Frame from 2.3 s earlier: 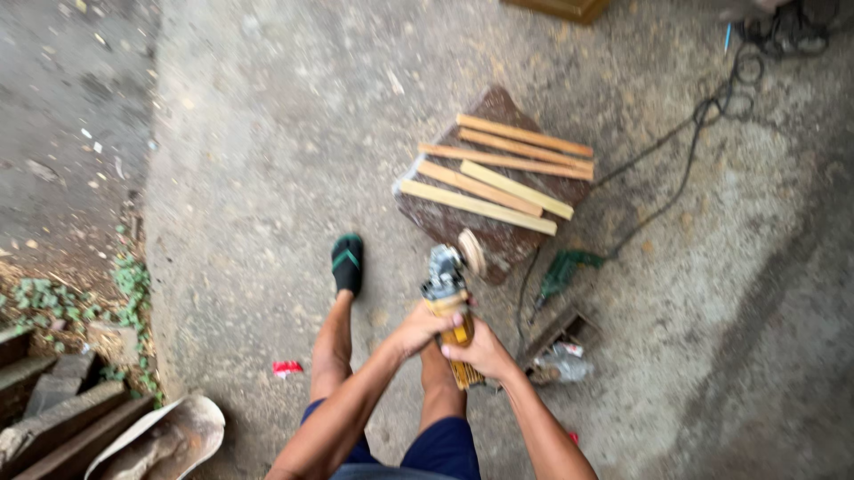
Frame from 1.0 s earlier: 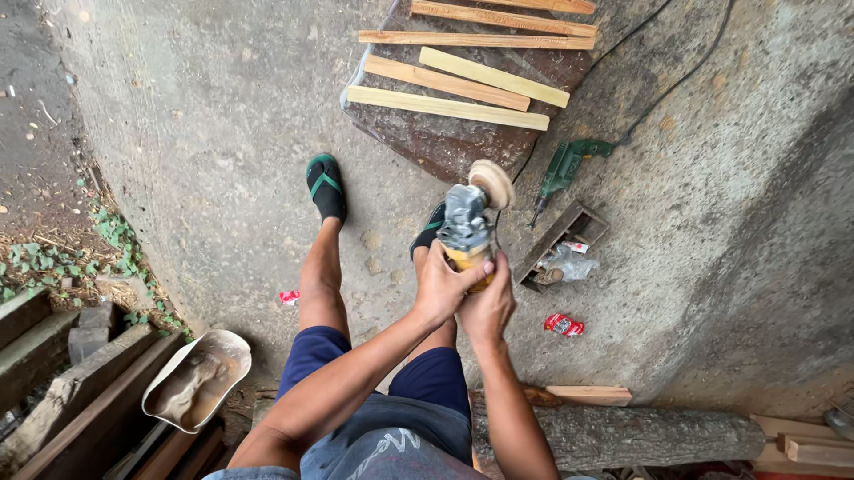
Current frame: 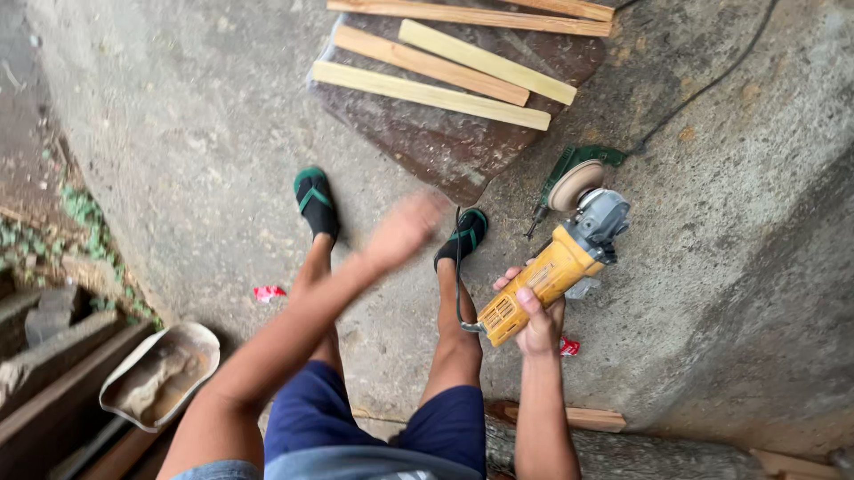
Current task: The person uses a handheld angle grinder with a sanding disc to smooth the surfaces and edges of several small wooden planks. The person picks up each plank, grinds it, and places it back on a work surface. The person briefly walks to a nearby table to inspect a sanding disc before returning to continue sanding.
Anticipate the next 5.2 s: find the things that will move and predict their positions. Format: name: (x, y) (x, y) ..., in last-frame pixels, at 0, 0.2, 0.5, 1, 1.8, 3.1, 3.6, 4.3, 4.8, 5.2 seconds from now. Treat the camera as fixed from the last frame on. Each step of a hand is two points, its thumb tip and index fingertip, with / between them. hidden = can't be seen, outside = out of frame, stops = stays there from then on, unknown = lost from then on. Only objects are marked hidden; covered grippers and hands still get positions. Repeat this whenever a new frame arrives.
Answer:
yellow angle grinder: (558, 264) (539, 256) (516, 249) (445, 227) (558, 211) (521, 220) (412, 233) (448, 232) (564, 224) (464, 238)
long pale yellow plank: (431, 96) (431, 102) (441, 145) (429, 157) (425, 163) (420, 171) (424, 166) stops
left hand: (428, 229)/(447, 202) (352, 120)/(350, 73) (364, 156)/(366, 146) (360, 176)/(356, 177) (355, 189)/(347, 174) (353, 199)/(340, 193) (350, 204)/(334, 201) (347, 202)/(330, 197) (350, 203)/(337, 188) (347, 194)/(331, 190)
right hand: (525, 291)/(532, 263) (509, 284)/(513, 268) (485, 278)/(502, 257) (426, 260)/(448, 237) (522, 240)/(546, 224) (490, 248)/(509, 235) (406, 271)/(426, 247) (437, 267)/(458, 241) (527, 249)/(541, 235) (448, 277)/(464, 250)

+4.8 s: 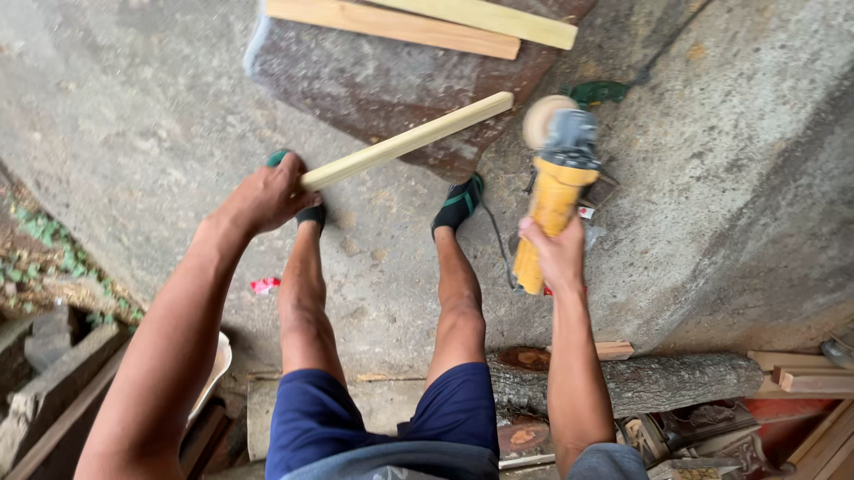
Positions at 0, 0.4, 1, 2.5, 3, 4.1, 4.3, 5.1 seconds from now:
yellow angle grinder: (558, 191) (449, 221) (464, 211) (496, 194) (416, 208) (589, 254) (578, 251) (513, 235)
long pale yellow plank: (394, 147) (397, 143) (393, 142) (386, 146) (370, 143) (460, 94) (431, 191) (386, 176)
left hand: (317, 194)/(300, 177) (312, 185)/(292, 182) (309, 193)/(292, 192) (297, 187)/(275, 185) (292, 195)/(279, 189) (492, 120)/(484, 100) (443, 221)/(435, 210) (364, 224)/(356, 192)
right hand: (520, 223)/(533, 205) (436, 266)/(451, 233) (445, 249)/(458, 223) (478, 233)/(491, 207) (415, 255)/(436, 226) (553, 278)/(566, 261) (543, 275)/(560, 258) (488, 270)/(506, 243)

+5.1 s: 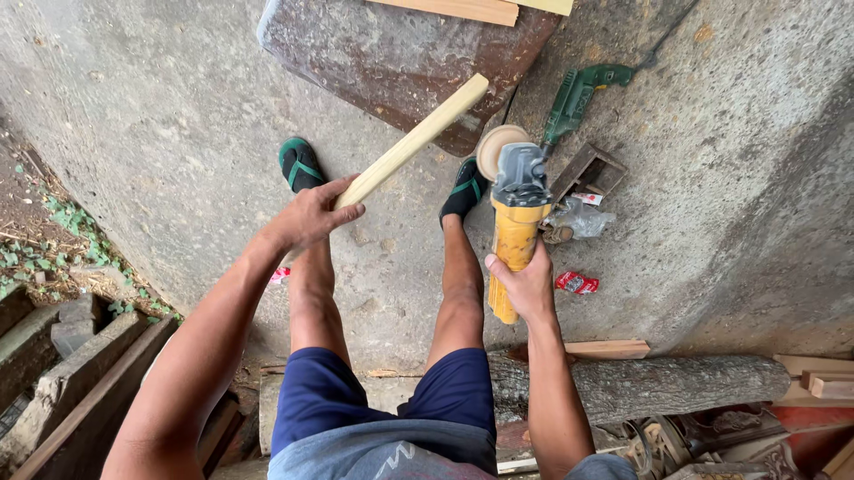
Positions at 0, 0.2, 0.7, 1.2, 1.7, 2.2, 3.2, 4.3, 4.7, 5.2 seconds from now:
yellow angle grinder: (515, 221) (492, 218) (418, 220) (524, 178) (449, 212) (422, 214) (575, 208) (570, 200) stops
long pale yellow plank: (387, 163) (381, 158) (378, 151) (372, 156) (370, 158) (368, 154) (389, 43) stops
short wide orange plank: (427, 3) (427, 3) (427, 3) (427, 3) (427, 3) (427, 3) outside outside outside outside
short pale yellow plank: (540, 4) (540, 4) (540, 4) (540, 4) (540, 4) (540, 4) outside outside stops
left hand: (364, 209)/(357, 179) (354, 195)/(340, 189) (335, 198)/(325, 191) (328, 190)/(316, 185) (330, 196)/(314, 184) (327, 195)/(323, 188) (378, 0)/outside (389, 1)/outside (396, 3)/outside (402, 56)/(426, 30)
right hand: (489, 257)/(509, 230) (471, 255)/(491, 227) (414, 262)/(432, 228) (499, 214)/(514, 193) (442, 248)/(460, 216) (418, 256)/(435, 223) (550, 234)/(552, 218) (544, 225)/(548, 207) stops

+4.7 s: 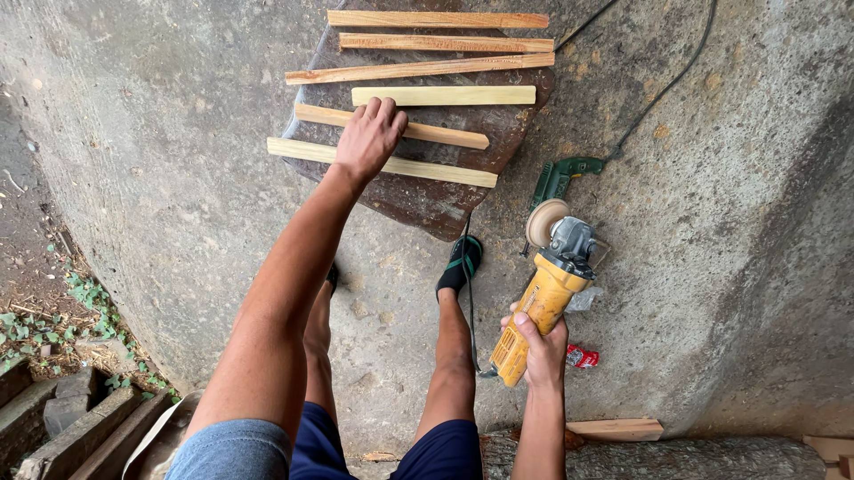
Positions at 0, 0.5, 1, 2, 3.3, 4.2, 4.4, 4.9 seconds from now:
yellow angle grinder: (544, 293) (544, 298) (546, 298) (438, 278) (467, 259) (521, 262) (490, 266) (421, 261)
long pale yellow plank: (386, 164) (388, 162) (390, 127) stops
long thin orange plank: (420, 68) (420, 68) (417, 78) (403, 201) (404, 205) (419, 201) (418, 193) (411, 197)
left hand: (393, 129)/(393, 121) (399, 166)/(419, 147) (352, 89)/(350, 74) (353, 220)/(343, 218) (348, 236)/(336, 233) (358, 217)/(351, 218) (360, 200)/(350, 205) (348, 205)/(334, 211)
right hand: (521, 316)/(526, 299) (521, 317)/(524, 302) (523, 317)/(526, 301) (418, 306)/(438, 280) (445, 286)/(467, 270) (487, 294)/(512, 272) (459, 292)/(482, 271) (404, 293)/(433, 266)

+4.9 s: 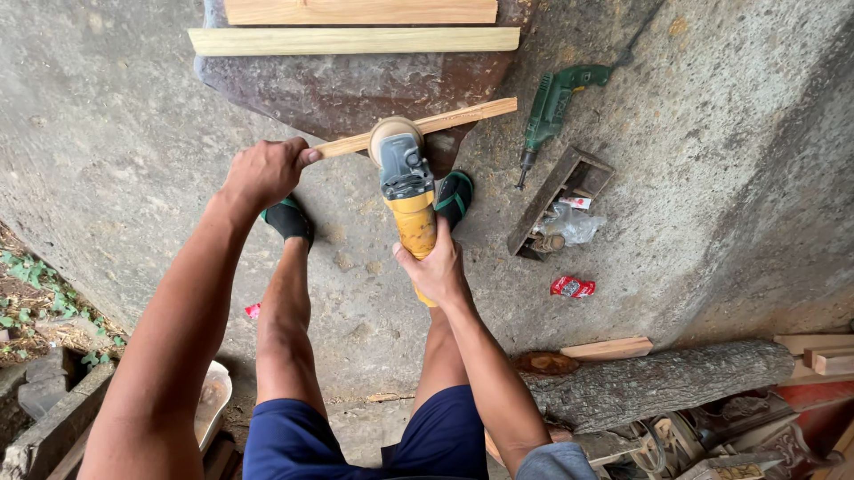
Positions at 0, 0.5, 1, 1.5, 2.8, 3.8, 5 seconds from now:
yellow angle grinder: (411, 208) (435, 199) (467, 185) (500, 173) (508, 205) (497, 219) (431, 315)
long thin orange plank: (394, 133) (397, 130) (385, 131) (380, 131) (400, 135) (399, 76) (399, 76)
left hand: (320, 150)/(303, 159) (319, 149)/(301, 158) (307, 158)/(291, 166) (302, 158)/(283, 169) (317, 162)/(311, 143) (395, 226)/(391, 181) (446, 429)/(410, 352)
right hand: (396, 245)/(425, 212) (416, 236)/(440, 210) (445, 223)/(471, 199) (475, 206)/(502, 184) (480, 239)/(500, 216) (479, 241)/(481, 223) (417, 329)/(424, 305)

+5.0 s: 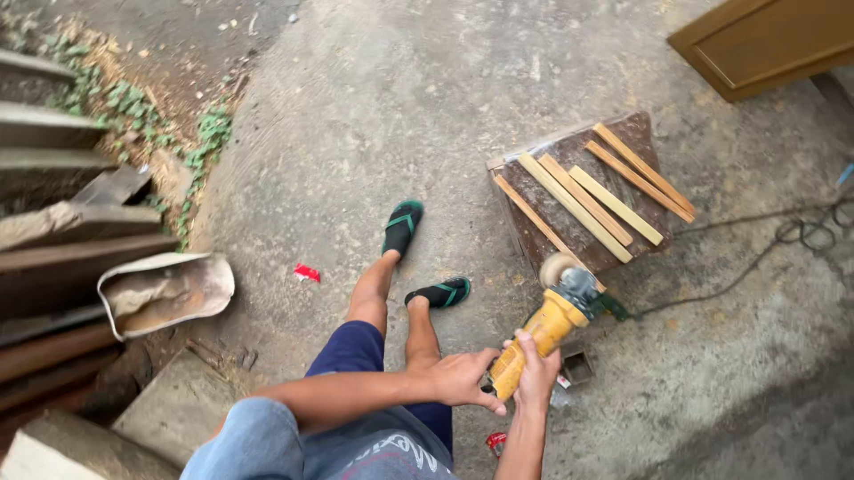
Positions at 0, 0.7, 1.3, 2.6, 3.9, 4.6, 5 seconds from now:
yellow angle grinder: (544, 331) (624, 359) (684, 395) (733, 444) (731, 436) (608, 368) (567, 346)
long thin orange plank: (547, 232) (547, 232) (547, 232) (547, 232) (547, 232) (534, 245) (536, 286)
left hand: (500, 410)/(495, 351) (525, 420)/(557, 403) (574, 368)/(592, 355) (376, 234)/(381, 224) (632, 477)/(647, 465) (515, 211)/(517, 205) (513, 253)/(512, 239)
right hand: (523, 335)/(533, 327) (603, 366)/(617, 351) (661, 395)/(661, 378) (703, 439)/(719, 429) (710, 455)/(725, 438) (575, 376)/(599, 373) (541, 351)/(570, 347)

